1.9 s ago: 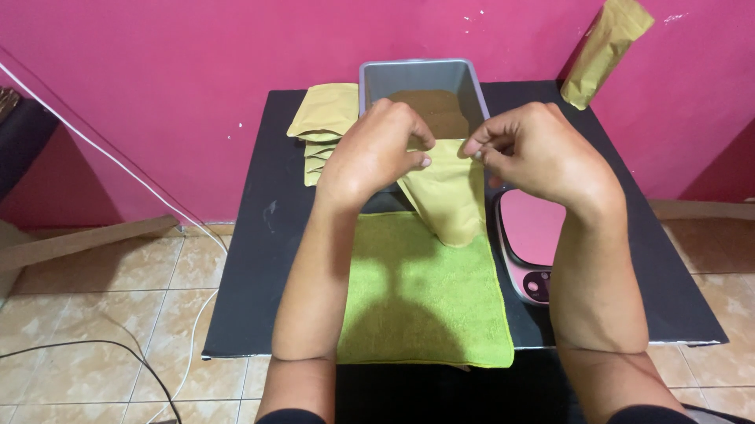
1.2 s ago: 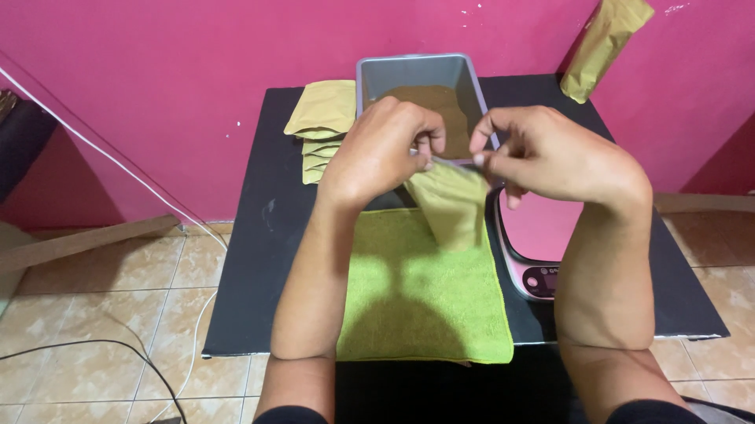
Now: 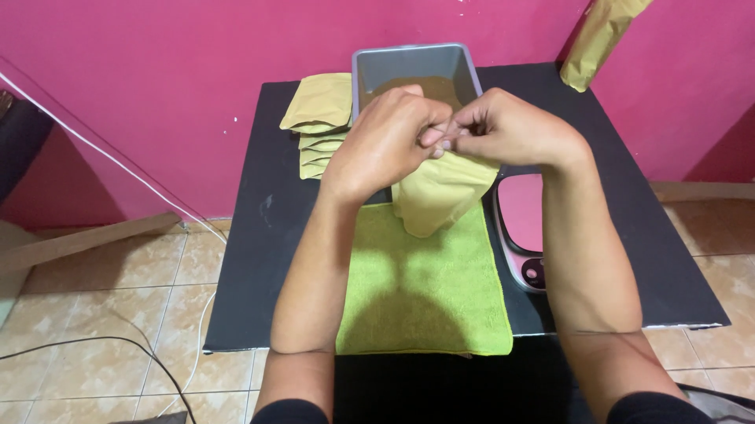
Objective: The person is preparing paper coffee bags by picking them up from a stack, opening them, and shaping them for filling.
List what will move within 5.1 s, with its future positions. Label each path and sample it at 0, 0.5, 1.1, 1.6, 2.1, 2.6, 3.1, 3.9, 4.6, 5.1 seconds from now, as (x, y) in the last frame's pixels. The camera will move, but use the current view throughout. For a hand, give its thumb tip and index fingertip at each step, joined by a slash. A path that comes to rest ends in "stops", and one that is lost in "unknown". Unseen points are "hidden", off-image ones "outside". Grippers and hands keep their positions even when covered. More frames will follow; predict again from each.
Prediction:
yellow-brown paper pouch: (440, 191) (430, 199) (433, 183) (427, 137) (426, 124) (417, 117) (451, 112) (450, 107) (444, 92) (448, 71)
left hand: (436, 157)/(418, 153) (434, 179)/(412, 172) (418, 130)/(364, 120) (373, 81)/(318, 89) (375, 62)/(372, 84) (409, 74)/(403, 85) (406, 59)/(403, 64) (421, 151)/(419, 75) (425, 137)/(422, 78) (436, 126)/(427, 77)
right hand: (437, 144)/(458, 159) (450, 134)/(460, 144) (477, 87)/(428, 87) (444, 170)/(375, 133) (429, 159)/(418, 108) (413, 158)/(424, 99) (490, 178)/(489, 128) (476, 134)/(479, 80) (447, 111)/(479, 25) (451, 79)/(496, 0)

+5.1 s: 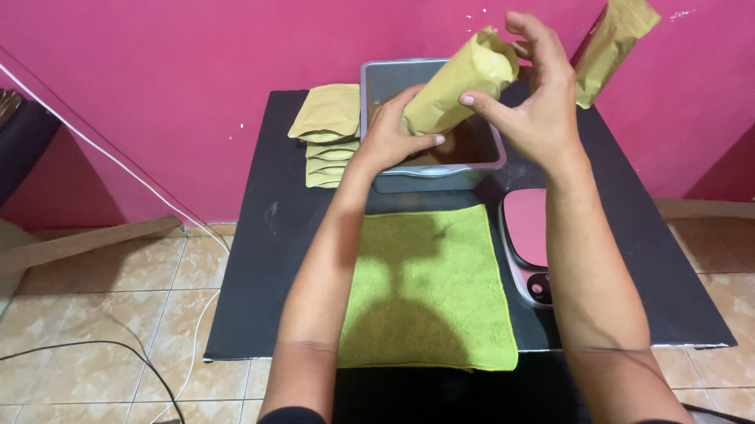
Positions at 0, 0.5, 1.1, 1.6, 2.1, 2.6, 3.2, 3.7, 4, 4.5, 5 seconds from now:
yellow-brown paper pouch: (458, 85) (404, 65) (427, 69) (425, 71) (450, 77) (452, 81) (442, 82) (465, 80) (483, 92) (455, 73) (328, 113)
left hand: (443, 138)/(435, 90) (431, 110)/(409, 82) (445, 123)/(411, 70) (439, 120)/(408, 58) (467, 113)/(424, 38) (459, 104)/(419, 36) (421, 109)/(384, 29) (306, 106)/(295, 111) (310, 111)/(296, 112) (324, 126)/(310, 127) (322, 144)/(314, 131)
right hand: (462, 93)/(508, 18) (480, 79)/(529, 7) (445, 85)/(482, 23) (441, 89)/(461, 43) (449, 98)/(485, 32) (431, 101)/(484, 26) (474, 84)/(468, 60) (506, 73)/(500, 52) (540, 64)/(529, 39) (516, 66)/(516, 55) (321, 139)/(316, 136)

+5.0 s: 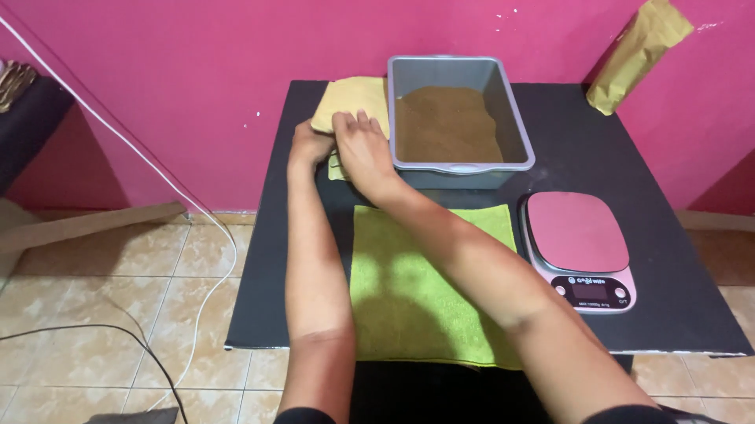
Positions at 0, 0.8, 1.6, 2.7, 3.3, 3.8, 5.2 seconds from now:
yellow-brown paper pouch: (353, 104) (350, 99) (380, 101) stops
yellow-brown paper pouch: (636, 55) (636, 55) (642, 53) (628, 68) (514, 155) (503, 182) (535, 207)
left hand: (340, 136)/(331, 123) (327, 112)/(326, 112) (316, 79)/(313, 74) (299, 31)/(327, 87) (460, 113)/(471, 99) (465, 149)/(479, 119) (513, 174)/(515, 168)
right hand: (344, 130)/(339, 126) (357, 152)/(358, 118) (663, 61)/(666, 40) (678, 10)/(682, 21) (505, 134)/(508, 126) (510, 156)/(513, 146) (537, 159)/(529, 155)

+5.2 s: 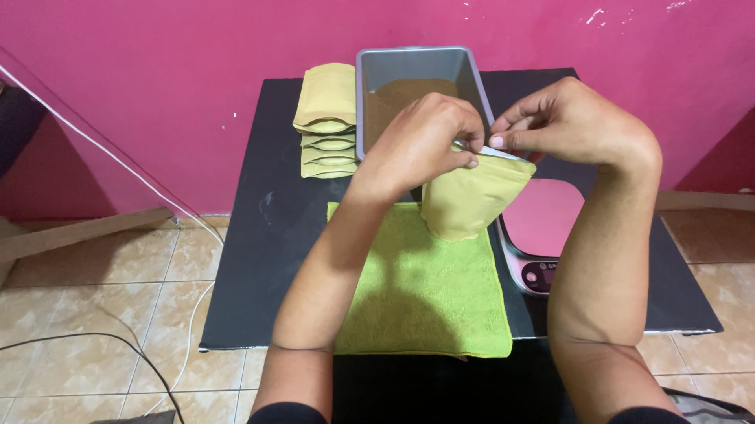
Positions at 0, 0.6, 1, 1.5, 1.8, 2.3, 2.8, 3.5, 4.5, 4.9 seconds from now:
yellow-brown paper pouch: (473, 193) (473, 196) (463, 198) (460, 191) (465, 175) (430, 154) (415, 137) (469, 69) (454, 81) (453, 81)
left hand: (471, 161)/(472, 155) (475, 164)/(471, 156) (465, 167)/(453, 165) (470, 162)/(457, 161) (453, 124)/(440, 130) (407, 88)/(394, 93) (372, 61)/(360, 67) (395, 61)/(388, 65) (369, 70)/(367, 65) (369, 70)/(364, 65)
right hand: (495, 145)/(489, 141) (496, 152)/(480, 157) (478, 148)/(483, 147) (488, 122)/(483, 131) (490, 84)/(472, 81) (451, 149)/(407, 114) (441, 176)/(393, 147) (531, 78)/(505, 67) (497, 67)/(506, 66) (495, 65)/(505, 62)

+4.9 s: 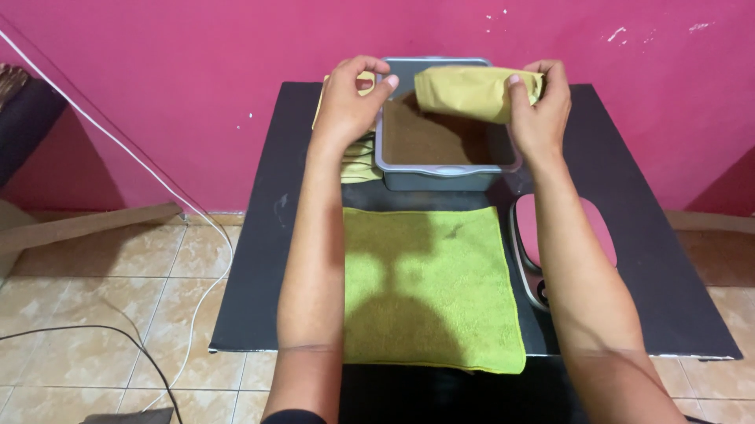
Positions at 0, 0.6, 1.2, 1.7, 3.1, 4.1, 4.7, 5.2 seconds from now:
yellow-brown paper pouch: (474, 93) (488, 88) (504, 87) (493, 90) (465, 76) (460, 89) (465, 90) (453, 87)
left hand: (393, 79)/(388, 74) (403, 91)/(395, 84) (409, 113)/(402, 108) (418, 102)/(412, 72) (418, 88)/(420, 89) (432, 85)/(437, 67) (426, 67)/(432, 66) (422, 64)/(426, 60)
right hand: (518, 80)/(528, 77) (537, 72)/(544, 70) (558, 65)/(565, 59) (542, 67)/(550, 58) (499, 86)/(495, 87) (495, 84)/(497, 82) (500, 83)/(505, 78) (491, 81)/(497, 86)

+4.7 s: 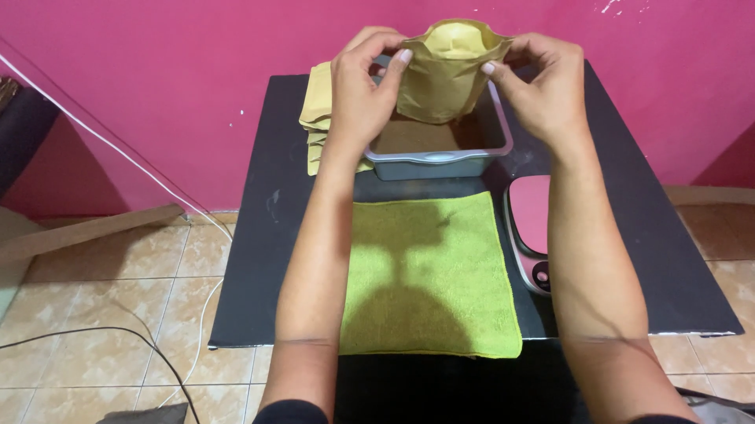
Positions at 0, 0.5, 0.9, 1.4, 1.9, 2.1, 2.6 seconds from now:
yellow-brown paper pouch: (448, 73) (436, 70) (441, 70) (450, 71) (440, 63) (392, 36) (314, 82)
left hand: (406, 51)/(412, 50) (401, 48)/(405, 43) (397, 45)/(400, 42) (410, 49)/(415, 43) (393, 42)/(404, 34) (332, 28)/(346, 23) (273, 81)/(271, 78)
right hand: (485, 63)/(489, 58) (475, 62)/(482, 66) (486, 54)/(489, 63) (478, 75)/(493, 39) (479, 56)/(493, 52) (472, 66)/(483, 40) (471, 72)/(478, 50)

